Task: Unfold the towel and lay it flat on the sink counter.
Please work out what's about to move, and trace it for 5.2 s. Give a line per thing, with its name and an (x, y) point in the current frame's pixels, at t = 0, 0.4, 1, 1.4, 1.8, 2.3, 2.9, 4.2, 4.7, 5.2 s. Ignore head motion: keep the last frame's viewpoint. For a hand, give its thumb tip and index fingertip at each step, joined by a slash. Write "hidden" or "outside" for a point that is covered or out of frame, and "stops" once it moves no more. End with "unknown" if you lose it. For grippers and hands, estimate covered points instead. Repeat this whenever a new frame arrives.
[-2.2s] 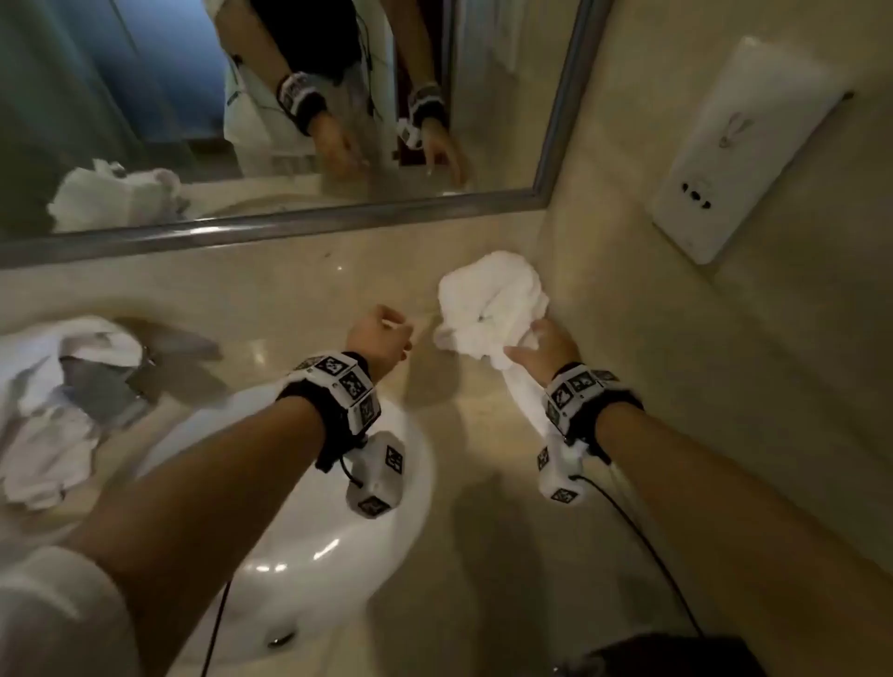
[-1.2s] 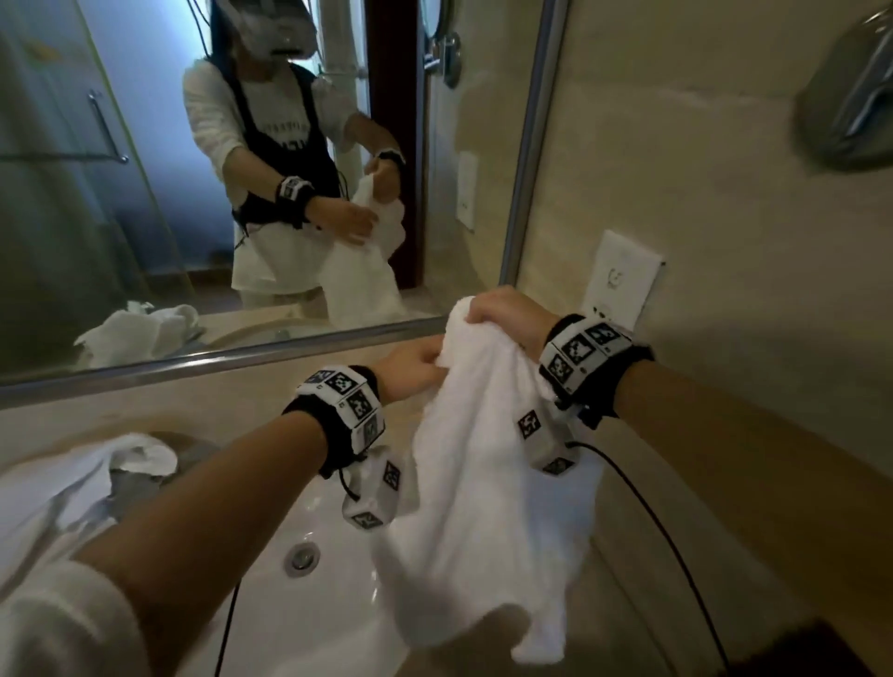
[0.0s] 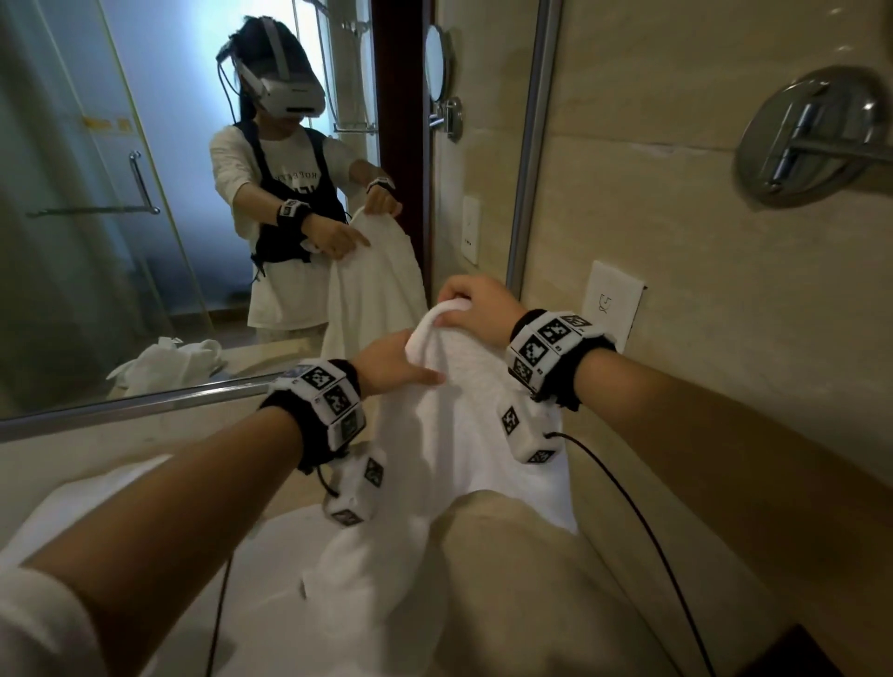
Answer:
white towel with red flower logo: (440, 447) (433, 449) (439, 432) (432, 414) (460, 408) (448, 475) (444, 511) (470, 521) (471, 546) (477, 554)
left hand: (450, 379)/(444, 357) (441, 317)/(443, 325) (419, 305)/(420, 303) (402, 263)/(409, 263) (367, 313)/(375, 310) (368, 381)/(365, 386) (368, 457)/(351, 456) (369, 487)/(372, 497) (422, 577)/(402, 598) outside/(454, 655)
right hand: (433, 318)/(439, 314) (455, 402)/(476, 361) (448, 346)/(458, 348) (514, 395)/(524, 389) (588, 278)/(592, 295) (523, 369)/(528, 378) (500, 453)/(514, 440) (592, 442)/(594, 452) (570, 563)/(589, 563) (577, 630)/(597, 605)

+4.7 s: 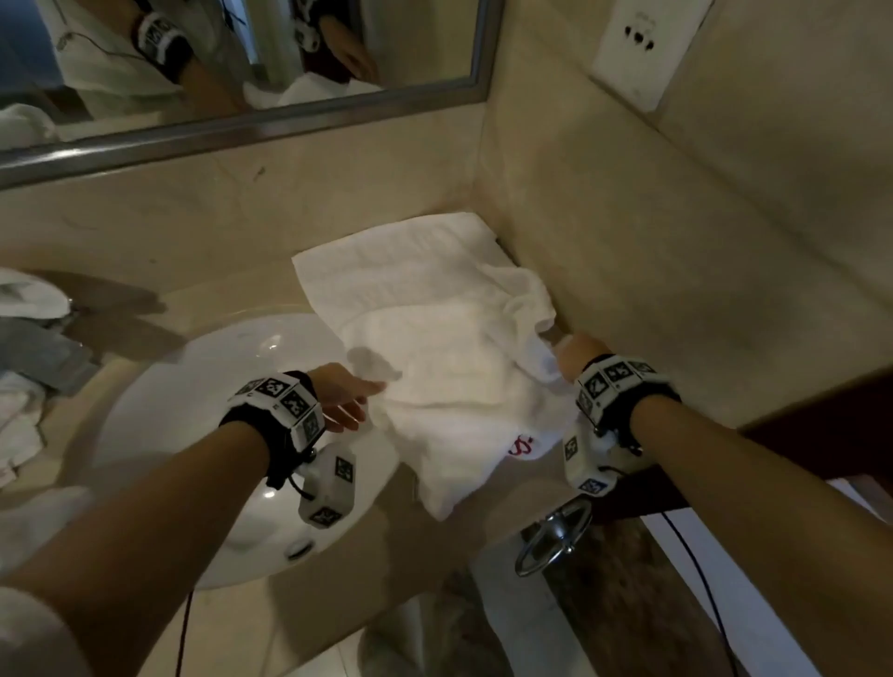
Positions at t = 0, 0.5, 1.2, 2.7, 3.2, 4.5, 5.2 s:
white towel with red flower logo: (440, 349) (448, 357) (490, 408) (502, 430) (486, 414) (446, 350) (433, 357)
left hand: (388, 385)/(366, 407) (447, 483)/(430, 453) (409, 573)/(414, 554) (426, 541)/(419, 518) (423, 486)/(407, 462) (329, 277)/(318, 273) (300, 282)/(272, 261)
right hand: (551, 356)/(568, 355) (550, 415)/(569, 391) (594, 411)/(608, 387) (656, 478)/(651, 457) (587, 435)/(588, 405) (472, 239)/(475, 236) (449, 241)/(451, 226)

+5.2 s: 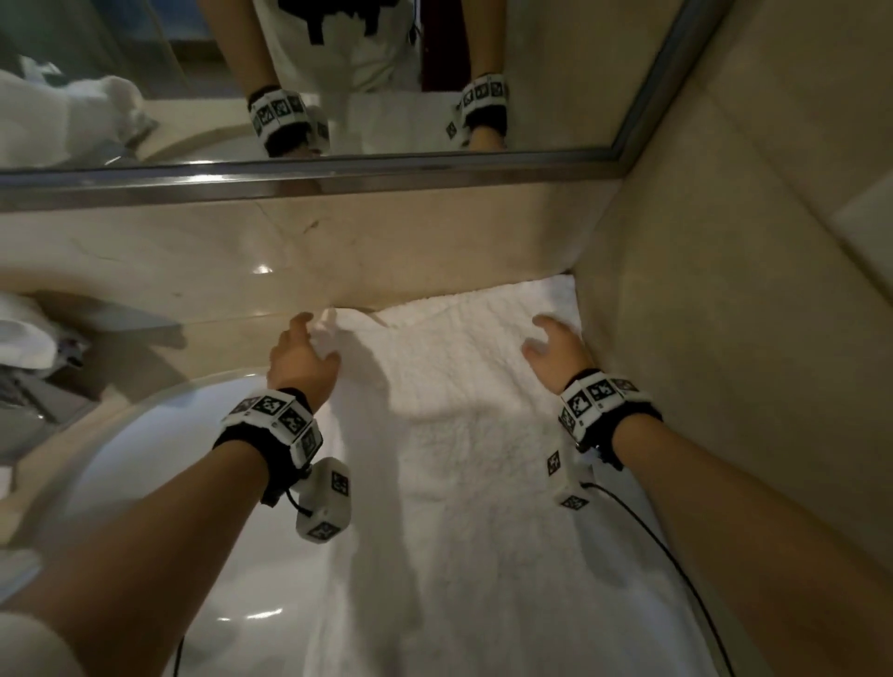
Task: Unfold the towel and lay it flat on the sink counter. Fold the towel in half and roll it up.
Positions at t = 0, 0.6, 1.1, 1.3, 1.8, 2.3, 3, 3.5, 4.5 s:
white towel with red flower logo: (467, 482) (485, 519) (472, 492) (466, 474) (468, 485) (471, 555) (489, 570) (487, 560) (486, 627)
left hand: (334, 353)/(309, 319) (371, 422)/(368, 392) (377, 373)/(372, 343) (363, 359)/(355, 327) (336, 366)/(322, 326) (290, 486)/(256, 448) outside outside outside
right hand: (524, 340)/(532, 317) (545, 470)/(554, 451) (513, 375)/(531, 347) (507, 358)/(524, 329) (525, 375)/(548, 345) (589, 483)/(595, 464) outside outside outside

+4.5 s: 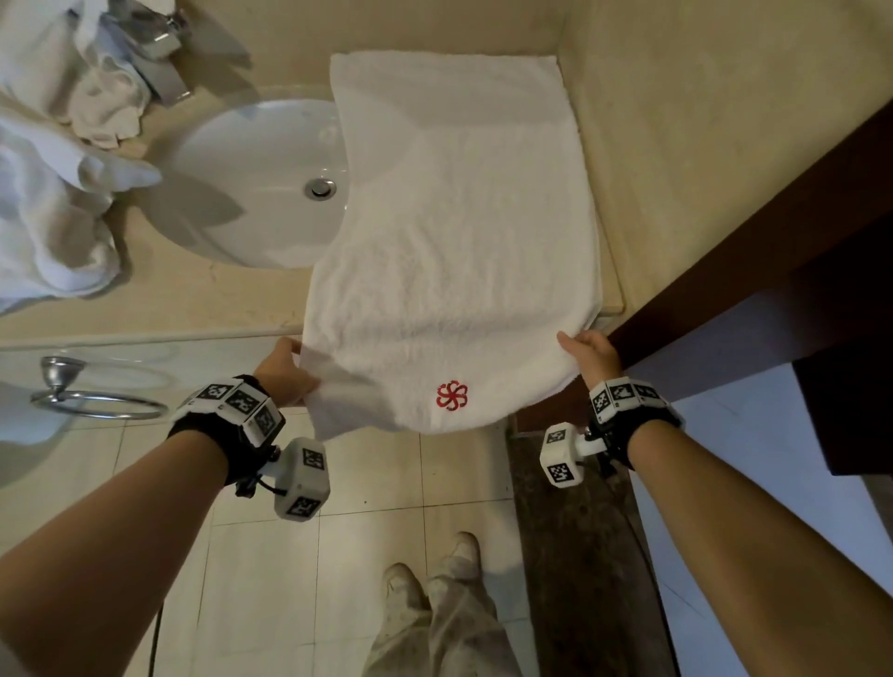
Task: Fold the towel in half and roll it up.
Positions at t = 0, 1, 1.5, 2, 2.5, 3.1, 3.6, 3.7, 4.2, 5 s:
white towel with red flower logo: (458, 244) (451, 265) (447, 235) (438, 195) (438, 188) (445, 155) (443, 152) (445, 156) (450, 179) (447, 176)
left hand: (322, 382)/(306, 355) (292, 404)/(321, 408) (276, 335)/(301, 336) (275, 260)/(283, 234) (285, 109)/(275, 110) (293, 5)/(289, 16) (302, 5)/(300, 17) (310, 14)/(307, 26) (336, 46)/(331, 54) (315, 48)/(310, 65)
right hand: (559, 339)/(564, 343) (598, 378)/(605, 375) (632, 315)/(617, 283) (605, 257)/(607, 213) (600, 124)/(603, 134) (570, 15)/(567, 42) outside/(574, 17) (571, 4)/(571, 23) (545, 66)/(561, 76) (556, 49)/(566, 59)

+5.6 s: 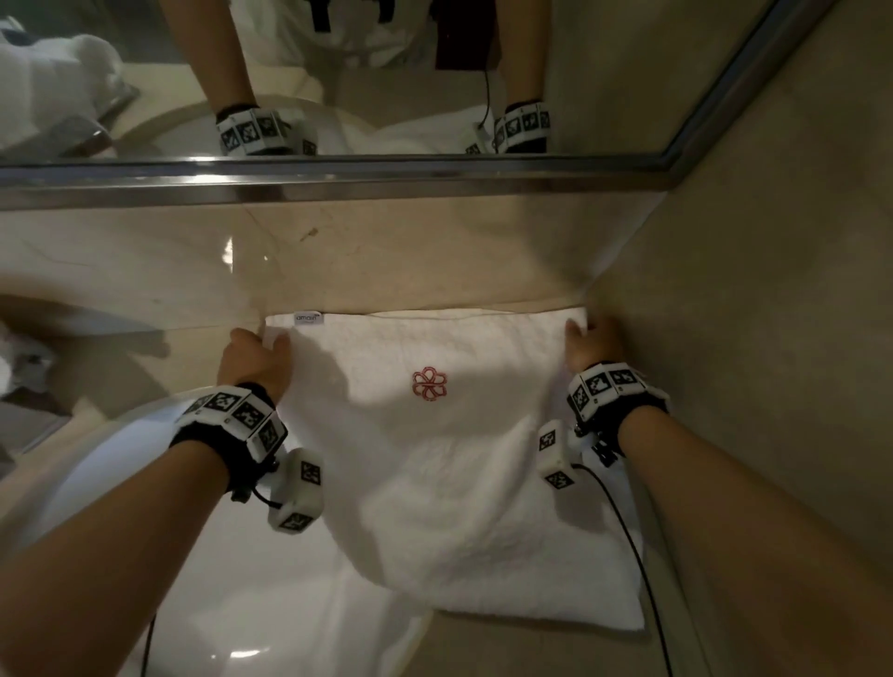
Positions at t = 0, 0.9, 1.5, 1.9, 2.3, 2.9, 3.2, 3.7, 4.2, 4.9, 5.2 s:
white towel with red flower logo: (449, 458) (447, 454) (452, 450) (452, 452) (441, 486) (461, 635) outside (485, 673) (492, 658) (482, 643) (484, 636)
left hand: (280, 333)/(255, 347) (287, 466)/(256, 458) (300, 518)/(291, 513) (347, 552)/(344, 546) (253, 492)/(258, 488) outside outside outside (415, 502)/(403, 487) (406, 456)/(403, 480) (409, 458)/(406, 470)
right hand: (571, 318)/(585, 325) (568, 512)/(589, 495) (621, 522)/(641, 509) (624, 512)/(647, 509) (622, 574)/(633, 568) (698, 665)/(686, 637) outside (641, 601)/(651, 573) (599, 483)/(610, 479) (590, 435)/(599, 409) (579, 432)/(592, 421)

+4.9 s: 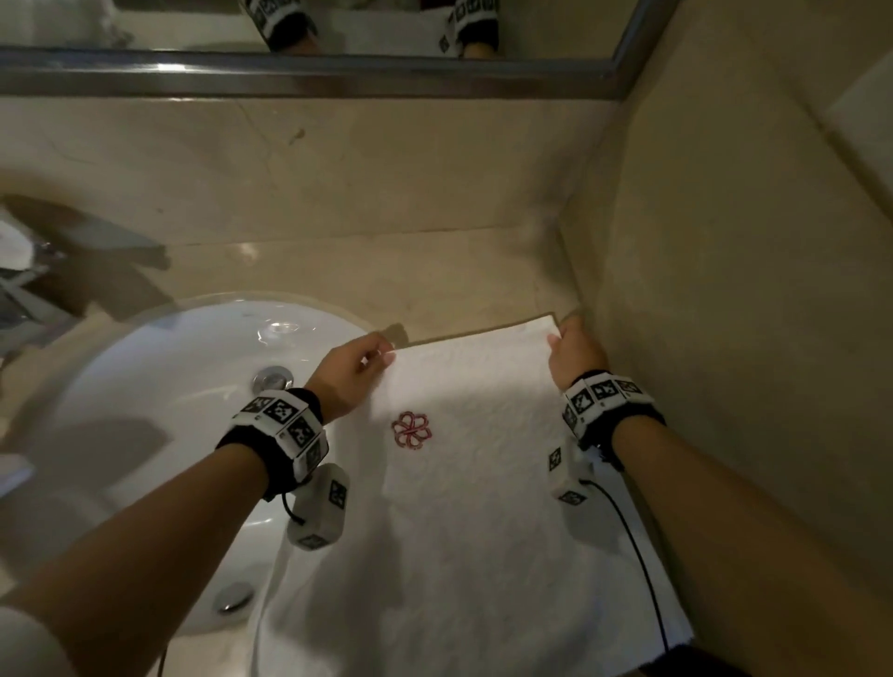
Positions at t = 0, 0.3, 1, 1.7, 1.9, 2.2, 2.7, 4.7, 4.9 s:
white towel with red flower logo: (460, 510) (463, 510) (448, 509) (438, 514) (438, 515) (433, 503) (403, 271) (456, 524) (458, 505)
left hand: (391, 350)/(388, 365) (395, 359)/(392, 370) (280, 441)/(283, 422) (240, 424)/(252, 418) (236, 426)/(248, 417) (225, 377)/(223, 389) (52, 119)/(66, 128) (288, 378)/(287, 382) (300, 362)/(298, 360)
right hand: (559, 339)/(569, 320) (551, 340)/(564, 334) (552, 345)/(562, 343) (537, 346)/(546, 357) (546, 330)/(553, 336) (573, 304)/(570, 325) (685, 106)/(658, 133) (586, 351)/(583, 352) (582, 342)/(598, 322)

